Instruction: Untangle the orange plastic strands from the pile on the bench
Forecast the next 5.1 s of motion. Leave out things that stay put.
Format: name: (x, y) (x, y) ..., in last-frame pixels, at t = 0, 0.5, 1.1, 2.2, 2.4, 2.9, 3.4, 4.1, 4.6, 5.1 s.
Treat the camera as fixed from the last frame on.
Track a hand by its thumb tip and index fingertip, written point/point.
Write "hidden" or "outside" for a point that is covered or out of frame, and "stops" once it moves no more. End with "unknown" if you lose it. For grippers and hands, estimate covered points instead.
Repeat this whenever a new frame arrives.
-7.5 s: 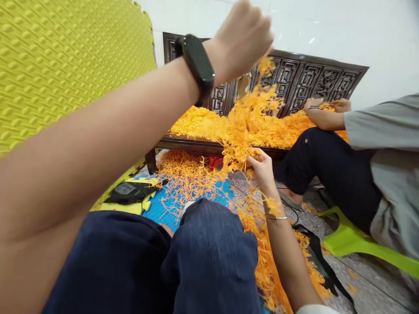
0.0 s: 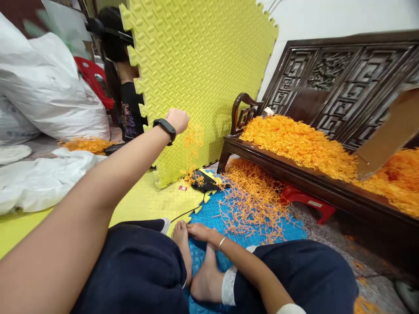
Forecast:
tangled bunch of orange plastic strands: (192, 148) (211, 146) (259, 150) (276, 157) (261, 161) (278, 184) (290, 179) (277, 175) (266, 169) (268, 166)
left hand: (184, 122)/(182, 125) (210, 121)/(209, 123) (261, 117)/(258, 113) (290, 132)/(288, 141) (281, 151)/(277, 154) (287, 174)/(297, 160) (298, 166)/(291, 170) (293, 160)/(285, 168) (273, 152)/(267, 162) (277, 150)/(277, 158)
right hand: (190, 236)/(188, 238) (234, 176)/(231, 177) (298, 120)/(297, 122) (290, 134)/(291, 135) (290, 139)/(297, 128) (268, 164)/(263, 145) (315, 161)/(313, 149) (305, 163)/(305, 164) (384, 124)/(391, 120) (296, 143)/(289, 142)

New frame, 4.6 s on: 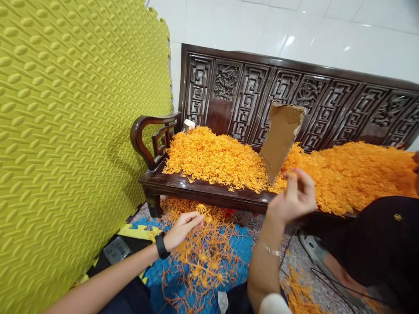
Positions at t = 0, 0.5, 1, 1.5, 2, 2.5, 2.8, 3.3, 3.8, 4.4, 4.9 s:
tangled bunch of orange plastic strands: (203, 253) (203, 249) (217, 312) outside outside (201, 255) (204, 265) (211, 296) (197, 243) (192, 262) (195, 268)
left hand: (204, 216)/(202, 229) (208, 217)/(211, 222) (228, 272)/(226, 287) (249, 287)/(245, 307) (235, 286)/(227, 306) (203, 218)/(204, 228) (208, 230)/(205, 241) (219, 268)/(209, 282) (197, 217)/(197, 224) (205, 228)/(202, 234) (208, 234)/(210, 240)
right hand: (289, 175)/(291, 167) (225, 197)/(217, 188) (246, 263)/(243, 265) (273, 267)/(272, 268) unknown

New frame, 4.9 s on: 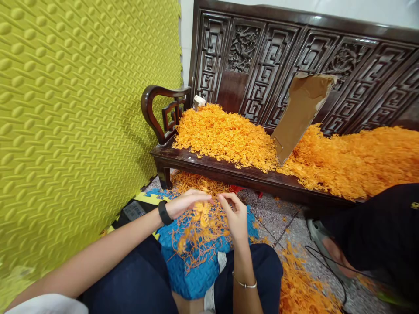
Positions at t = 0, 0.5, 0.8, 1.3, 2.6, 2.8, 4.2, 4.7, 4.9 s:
tangled bunch of orange plastic strands: (198, 223) (200, 223) (205, 231) (202, 214) (201, 234) (207, 240) (213, 231) (209, 231) (204, 225)
left hand: (212, 197)/(214, 204) (213, 201)/(208, 208) (216, 214)/(209, 223) (208, 192)/(205, 199) (213, 215)/(212, 217) (220, 233)/(225, 236) (221, 202)/(219, 196) (214, 196)/(212, 201) (215, 201)/(208, 201)
right hand: (220, 199)/(217, 200) (218, 204)/(219, 204) (238, 201)/(241, 201) (273, 153)/(296, 136) (221, 209)/(223, 210) (240, 217)/(240, 221) unknown

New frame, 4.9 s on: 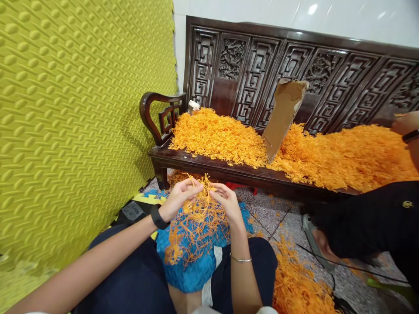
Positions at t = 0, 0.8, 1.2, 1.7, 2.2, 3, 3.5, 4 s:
tangled bunch of orange plastic strands: (196, 211) (199, 219) (199, 221) (202, 225) (200, 211) (196, 234) (201, 210) (203, 209)
left hand: (205, 188)/(200, 190) (214, 199)/(204, 206) (218, 202)/(212, 204) (222, 205)/(216, 213) (211, 191)/(209, 200) (215, 210)/(211, 221) (206, 186)/(212, 188) (206, 182)/(215, 187)
right hand: (212, 193)/(212, 186) (219, 196)/(219, 195) (222, 194)/(222, 195) (248, 188)/(246, 189) (247, 155)/(253, 146) (303, 196)/(304, 196) (234, 179)/(233, 173) (216, 197)/(214, 192)

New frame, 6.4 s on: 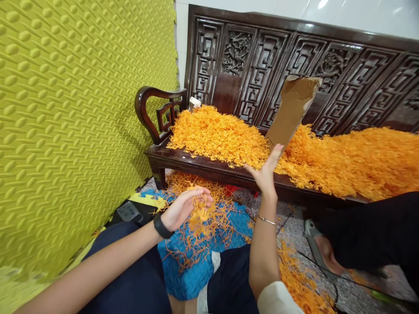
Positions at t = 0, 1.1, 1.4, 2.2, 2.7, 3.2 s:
tangled bunch of orange plastic strands: (198, 214) (205, 227) (200, 228) (188, 238) (191, 216) (193, 218)
left hand: (202, 192)/(210, 195) (222, 219)/(215, 204) (223, 217)/(218, 217) (211, 217)/(203, 227) (207, 198)/(205, 205) (212, 208)/(212, 206)
right hand: (249, 163)/(277, 146) (220, 213)/(222, 206) (223, 212)/(225, 210) unknown

